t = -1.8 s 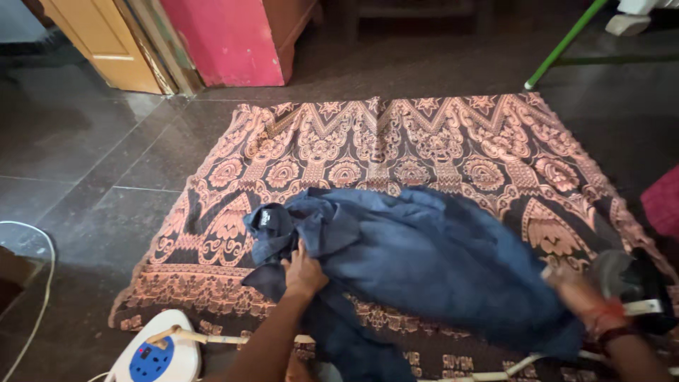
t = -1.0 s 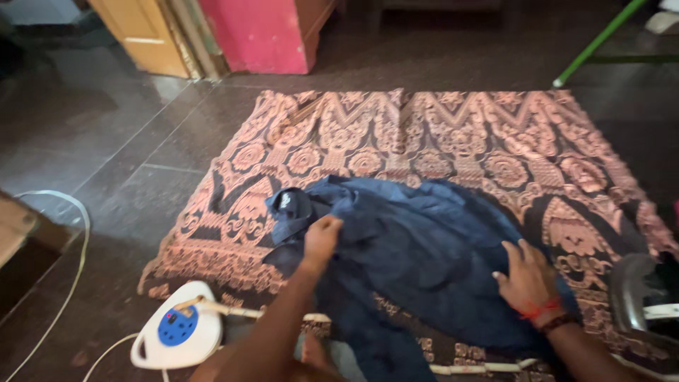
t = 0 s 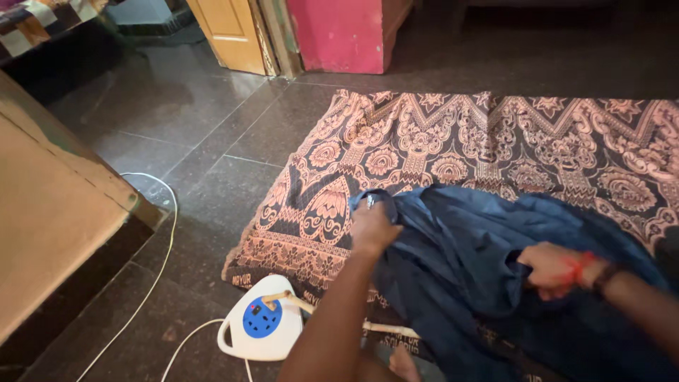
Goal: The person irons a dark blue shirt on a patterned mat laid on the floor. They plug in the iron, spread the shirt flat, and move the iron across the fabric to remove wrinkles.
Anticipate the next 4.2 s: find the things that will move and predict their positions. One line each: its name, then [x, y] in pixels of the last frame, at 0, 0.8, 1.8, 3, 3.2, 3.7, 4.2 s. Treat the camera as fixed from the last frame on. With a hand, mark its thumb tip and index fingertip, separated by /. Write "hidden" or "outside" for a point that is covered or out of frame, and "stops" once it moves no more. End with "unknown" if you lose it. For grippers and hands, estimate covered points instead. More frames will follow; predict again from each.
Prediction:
dark blue shirt: [499, 265] [469, 254] [490, 264] [494, 260] [486, 251] [573, 224] [574, 223]
left hand: [404, 230]/[383, 206] [308, 207]/[290, 217] [510, 300]/[518, 288] [551, 215]/[533, 208] [550, 206]/[546, 200] outside [510, 247]/[502, 201]
right hand: [527, 284]/[530, 287] [561, 229]/[576, 200] [622, 291]/[670, 287] [618, 281]/[647, 267] [621, 287]/[630, 275] outside outside

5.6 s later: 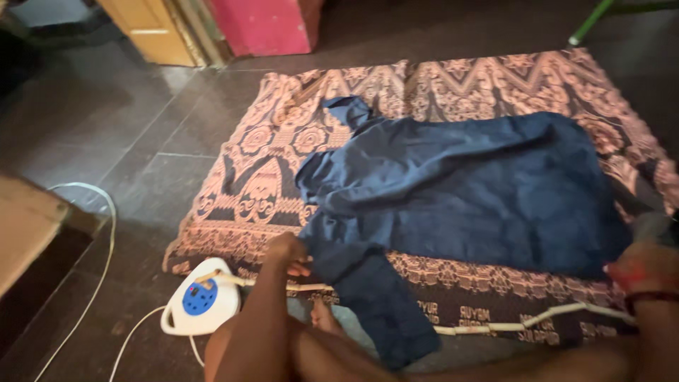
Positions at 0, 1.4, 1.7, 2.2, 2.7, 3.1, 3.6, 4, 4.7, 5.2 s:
dark blue shirt: [467, 191] [422, 169] [428, 169] [424, 166] [370, 159] [371, 153] [393, 170] [429, 180] [418, 184] [416, 185]
left hand: [303, 257]/[303, 261] [317, 180]/[311, 173] [318, 187]/[313, 185] [313, 182]/[305, 179] [288, 163]/[283, 172] [289, 180]/[280, 198] [296, 219]/[287, 229] [272, 239]/[259, 246] [292, 245]/[270, 244] [277, 239]/[264, 234]
right hand: [561, 260]/[569, 255] [344, 164]/[345, 152] [366, 166]/[361, 162] [346, 145]/[362, 130] [323, 80]/[335, 64] [326, 184]/[319, 167] [381, 281]/[380, 257] [475, 249]/[480, 241] [565, 257]/[557, 267] [577, 262]/[594, 273]

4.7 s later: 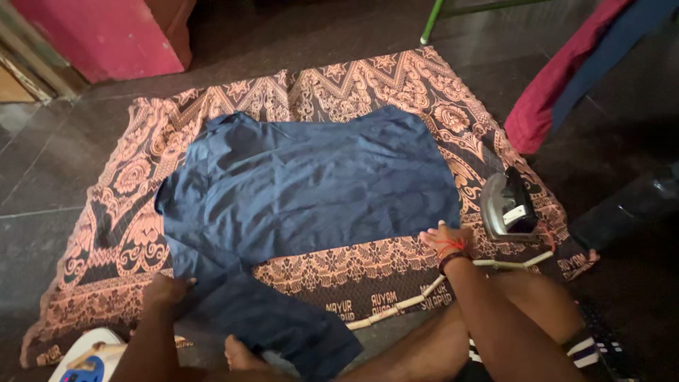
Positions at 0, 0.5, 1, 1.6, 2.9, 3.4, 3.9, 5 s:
dark blue shirt: [313, 186] [310, 187] [315, 177] [331, 180] [324, 148] [320, 149] stops
left hand: [196, 279]/[171, 285] [176, 278]/[159, 277] [195, 181]/[179, 174] [227, 108]/[203, 113] [207, 26]/[184, 23] [203, 153]/[183, 143] [215, 189]/[198, 177] [216, 226]/[205, 234]
right hand: [441, 222]/[439, 231] [449, 224]/[463, 228] [411, 130]/[407, 122] [386, 109]/[379, 95] [385, 77]/[405, 62] [378, 144]/[379, 108] [410, 211]/[426, 197] [434, 168]/[446, 170]

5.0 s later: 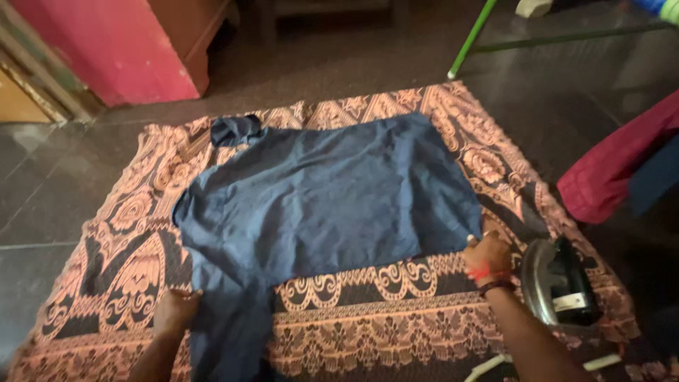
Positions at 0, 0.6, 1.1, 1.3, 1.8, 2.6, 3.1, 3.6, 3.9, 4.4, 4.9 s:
dark blue shirt: [329, 202] [332, 217] [324, 220] [312, 221] [300, 206] [285, 218] [321, 214] [350, 224] [340, 224] [349, 234] [342, 257]
left hand: [202, 290]/[189, 298] [203, 313]/[194, 320] [203, 327]/[186, 341] [194, 330]/[179, 341] [194, 324]/[176, 334] [189, 277]/[191, 273] [208, 279]/[189, 276] [214, 313]/[197, 323] [202, 332]/[190, 332] [205, 346]/[193, 350] outside
right hand: [472, 239]/[486, 243] [482, 262]/[497, 257] [332, 359]/[327, 342] outside/[277, 375] outside [186, 264]/[178, 249] [338, 304]/[325, 283] [463, 295]/[475, 281] [472, 284]/[482, 281] [525, 287]/[529, 290] [521, 310]/[534, 305]

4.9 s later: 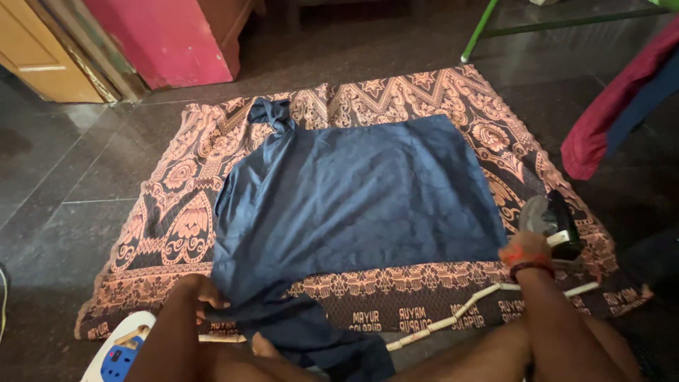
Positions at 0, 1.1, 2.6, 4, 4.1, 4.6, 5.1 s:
black and silver clothes iron: [552, 225] [552, 225] [402, 231] [447, 219] [448, 218] [457, 219] [457, 219]
left hand: [225, 307]/[211, 310] [215, 236]/[215, 231] [327, 266]/[327, 269] [340, 279]/[339, 264] [337, 279]/[341, 264] [338, 276]/[338, 266] [344, 278]/[341, 265]
right hand: [505, 248]/[517, 245] [442, 243]/[455, 215] [392, 219]/[395, 207] [440, 191]/[447, 191] [443, 194]/[444, 199] [483, 213]/[487, 170] [477, 224]/[470, 192]

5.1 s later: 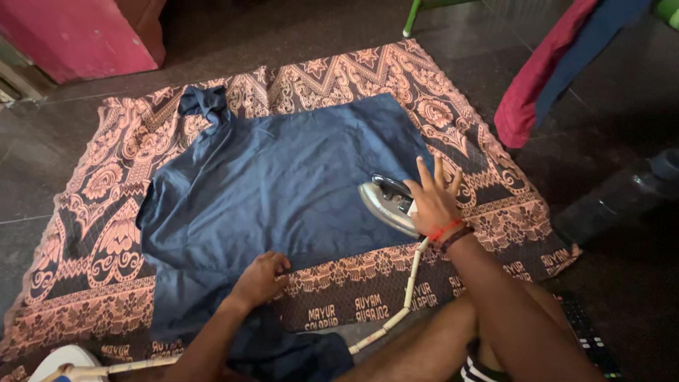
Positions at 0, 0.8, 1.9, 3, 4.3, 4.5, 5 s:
black and silver clothes iron: [395, 206] [392, 197] [398, 206] [388, 214] [408, 208] [403, 210] [382, 212]
left hand: [288, 281]/[284, 267] [286, 270]/[279, 243] [288, 274]/[281, 245] [294, 264]/[275, 226] [292, 263]/[274, 225] [291, 263]/[272, 225] [298, 259]/[276, 223]
right hand: [414, 210]/[404, 178] [385, 185]/[379, 168] [371, 189]/[390, 190] [362, 207]/[381, 201] [382, 193]/[403, 191] [377, 202]/[400, 200] [352, 193]/[379, 194]

